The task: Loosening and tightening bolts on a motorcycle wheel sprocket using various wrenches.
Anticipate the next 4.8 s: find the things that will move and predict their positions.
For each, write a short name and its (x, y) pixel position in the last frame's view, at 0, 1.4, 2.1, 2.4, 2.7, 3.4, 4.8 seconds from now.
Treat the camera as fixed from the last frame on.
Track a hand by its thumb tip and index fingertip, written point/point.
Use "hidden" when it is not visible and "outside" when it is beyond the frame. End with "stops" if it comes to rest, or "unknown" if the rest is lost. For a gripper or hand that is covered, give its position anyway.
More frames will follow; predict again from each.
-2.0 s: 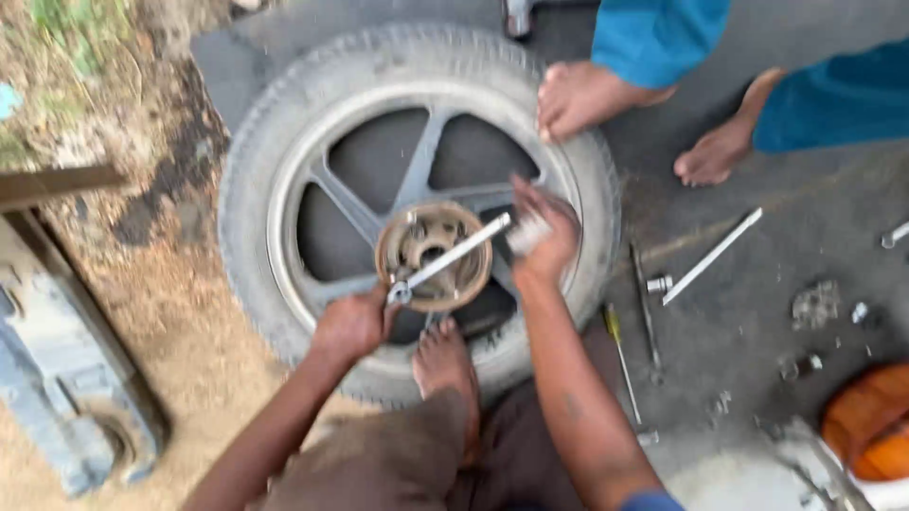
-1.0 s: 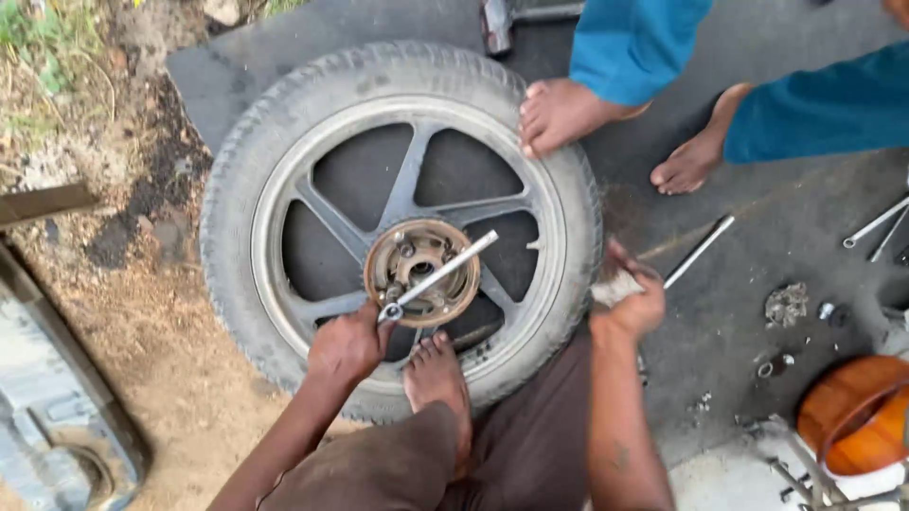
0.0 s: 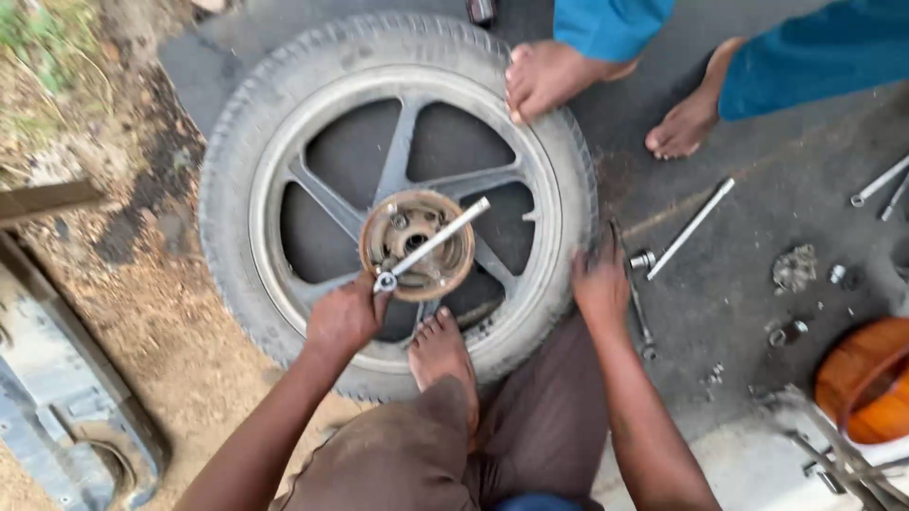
T-handle socket wrench: (406, 265) (346, 329) stops
brown sandal with dark straps: hidden (378, 486) (378, 422) (380, 430) (383, 423) (342, 430) (342, 430)
left hand: (385, 283)/(368, 276) (351, 445)/(323, 426) (381, 419)/(378, 407) (380, 421)/(380, 409) (363, 443)/(366, 431) outside outside
right hand: (585, 233)/(607, 215) (493, 495)/(485, 478) outside outside outside outside outside

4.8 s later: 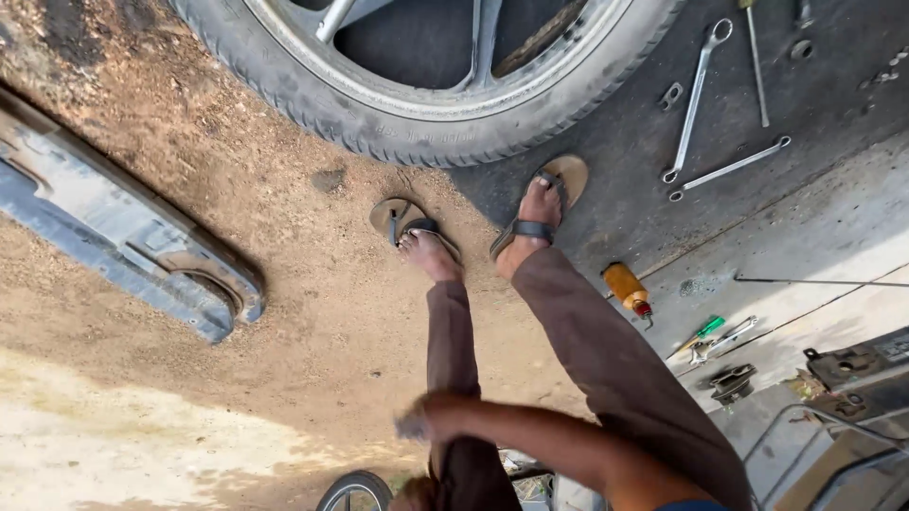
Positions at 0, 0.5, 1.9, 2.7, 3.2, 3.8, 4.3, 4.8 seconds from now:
small whitish rag: (412, 423) (535, 252) (777, 374) (764, 385) (764, 442) outside hidden hidden
left hand: (441, 469)/(431, 479) (433, 498)/(425, 499) outside outside outside outside outside unknown
right hand: (419, 359)/(409, 354) (536, 261)/(531, 244) (771, 372)/(763, 352) (771, 397)/(749, 382) (783, 427)/(752, 415) outside/(783, 486) outside/(767, 472) (767, 233)/(777, 174)

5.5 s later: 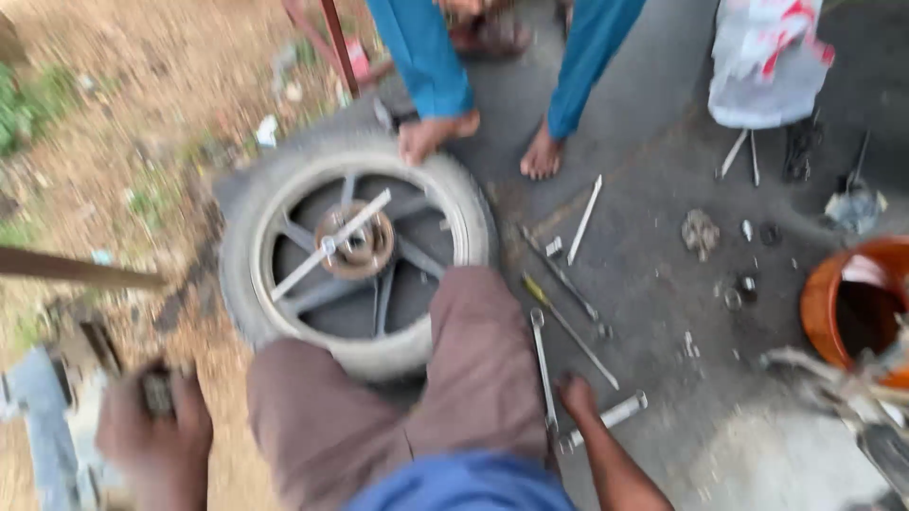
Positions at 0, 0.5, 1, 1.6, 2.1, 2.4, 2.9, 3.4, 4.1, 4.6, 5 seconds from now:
T-handle socket wrench: (330, 244) (339, 232) (358, 235) (366, 222) (368, 208) (364, 209) (335, 200) (363, 190) (363, 190) (363, 190) (362, 180)
large ring spanner: (544, 369) (516, 291) (474, 177) (355, 188) (345, 173) (413, 165) (578, 273) (580, 217) stops
metal-handled hammer: (389, 115) (389, 115) (389, 115) (389, 115) (389, 115) (389, 115) (389, 115) (389, 115) (427, 77) (320, 65) (381, 181)
left hand: (191, 361)/(170, 359) (327, 244)/(293, 227) (327, 223)/(314, 230) (329, 219)/(320, 220) (328, 220)/(317, 227) (321, 224)/(315, 229) (322, 223)/(304, 233) (276, 181)/(257, 180) (293, 176)/(265, 162) (289, 168)/(260, 151) (340, 203)/(334, 207)
right hand: (551, 375)/(561, 369) (550, 360)/(549, 365) (479, 210)/(484, 201) (375, 207)/(378, 194) (357, 205)/(362, 191) (426, 194)/(433, 201) (577, 291)/(581, 303) (486, 130)/(487, 124) (430, 76)/(431, 74) (322, 55)/(323, 42) (368, 180)/(379, 178)

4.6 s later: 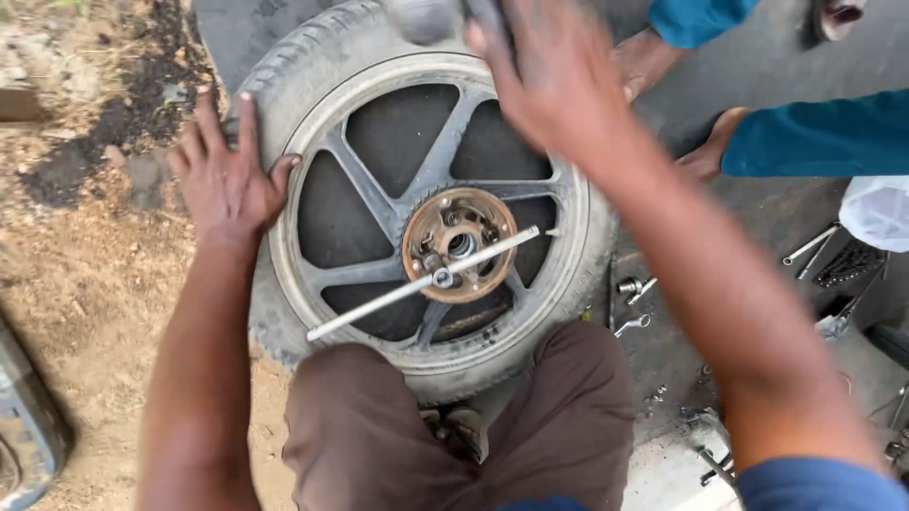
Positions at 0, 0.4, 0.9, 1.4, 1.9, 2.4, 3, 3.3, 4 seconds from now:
T-handle socket wrench: (433, 280) (436, 270) (423, 283) (429, 272) (424, 272) (446, 285) (403, 304) (389, 285) (410, 324)
large ring spanner: (631, 325) (631, 325) (631, 325) (631, 325) (631, 325) (631, 325) (631, 325) (631, 325) (618, 385)
metal-handled hammer: (447, 17) (467, 303) (475, 287) (478, 297) (478, 282) (600, 408) (599, 445) (551, 437) hidden
left hand: (296, 154)/(239, 94) (395, 323)/(375, 300) (388, 313)/(363, 307) (393, 306)/(365, 304) (391, 309)/(365, 305) (421, 331)/(384, 295) (409, 323)/(387, 289) (384, 308)/(345, 304) (426, 346)/(387, 306)
right hand: (477, 33)/outside (465, 335)/(476, 313) (474, 318)/(487, 316) (481, 320)/(495, 304) (482, 306)/(490, 293) (597, 399)/(575, 396) (598, 438)/(593, 445) (558, 449)/(565, 440) (566, 387)/(585, 392)

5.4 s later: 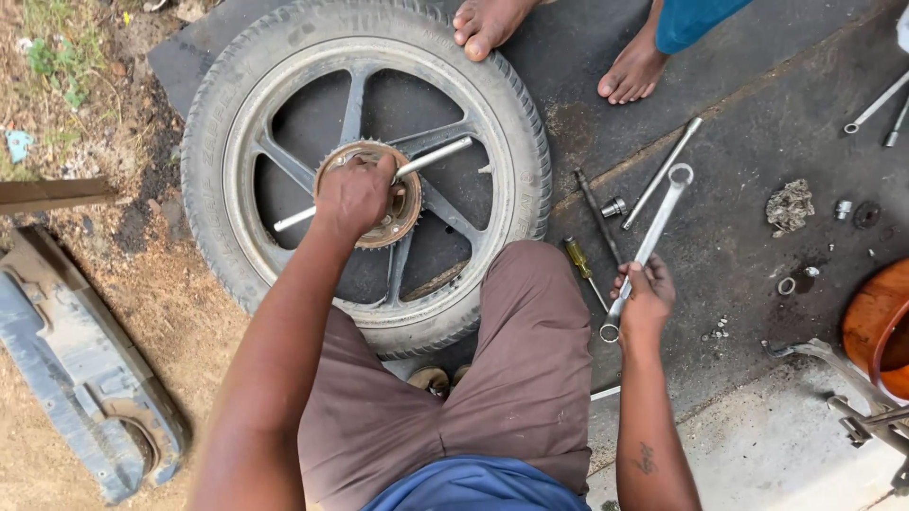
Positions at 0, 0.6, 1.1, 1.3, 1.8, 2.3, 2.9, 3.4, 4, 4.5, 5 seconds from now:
T-handle socket wrench: (376, 183) (384, 163) (387, 157) (386, 157) (402, 153) (401, 150) (398, 155) (395, 153) (399, 134) (410, 139) (400, 135)
large ring spanner: (646, 250) (482, 188) (446, 192) (470, 177) (486, 156) (506, 156) (484, 188) (491, 179) (496, 184) (510, 170) (490, 164)
left hand: (395, 186)/(380, 174) (368, 176)/(340, 183) (371, 171)/(345, 178) (371, 171)/(344, 179) (370, 174)/(355, 179) (367, 170)/(350, 173) (367, 175)/(352, 182) (365, 172)/(343, 183) (367, 158)/(341, 161) (374, 162)/(352, 161) (368, 155)/(347, 155)
right hand: (632, 265)/(643, 252) (501, 220)/(492, 205) (484, 225)/(482, 208) (514, 207)/(506, 197) (540, 181)/(554, 163) (567, 177)/(588, 172) (580, 209)/(594, 186) (652, 161)/(644, 173) (563, 184)/(601, 158) (578, 157)/(617, 134) (573, 153)/(585, 131)

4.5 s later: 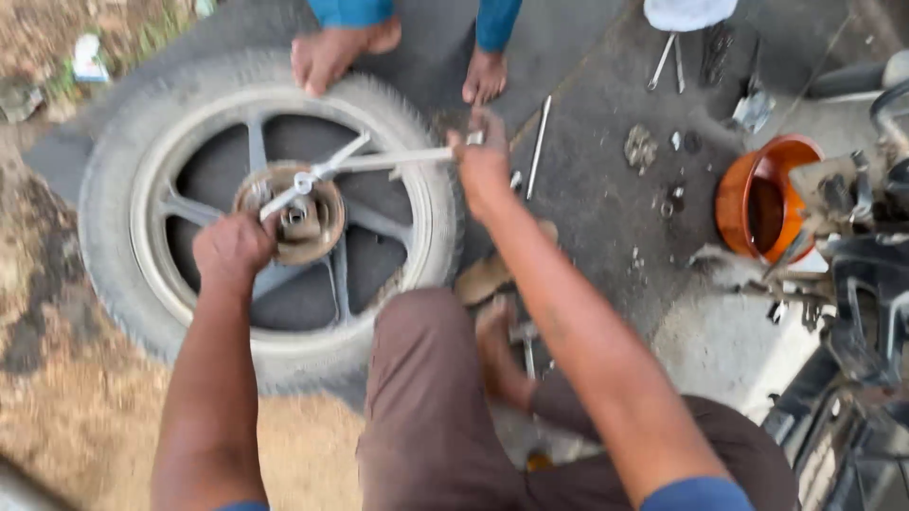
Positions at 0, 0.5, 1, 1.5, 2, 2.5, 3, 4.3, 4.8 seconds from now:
T-handle socket wrench: (303, 183) (292, 183) (292, 168) (291, 167) (292, 167) (293, 173) (301, 190) (309, 193) (303, 198)
large ring spanner: (398, 158) (387, 157) (392, 162) (416, 150) (410, 140) (412, 151) (419, 167) (418, 159) (411, 157)
left hand: (277, 213)/(255, 224) (269, 211)/(248, 221) (272, 200)/(248, 213) (270, 193)/(246, 208) (273, 190)/(243, 223) (269, 186)/(246, 220) (276, 201)/(248, 230) (282, 203)/(258, 235) (281, 203)/(255, 233)
right hand: (450, 140)/(470, 110) (445, 138)/(446, 120) (467, 142)/(469, 146) (504, 117)/(493, 129) (498, 105)/(489, 121) (487, 109)/(480, 121) (496, 124)/(488, 135) (481, 107)/(481, 121) (476, 104)/(474, 116)

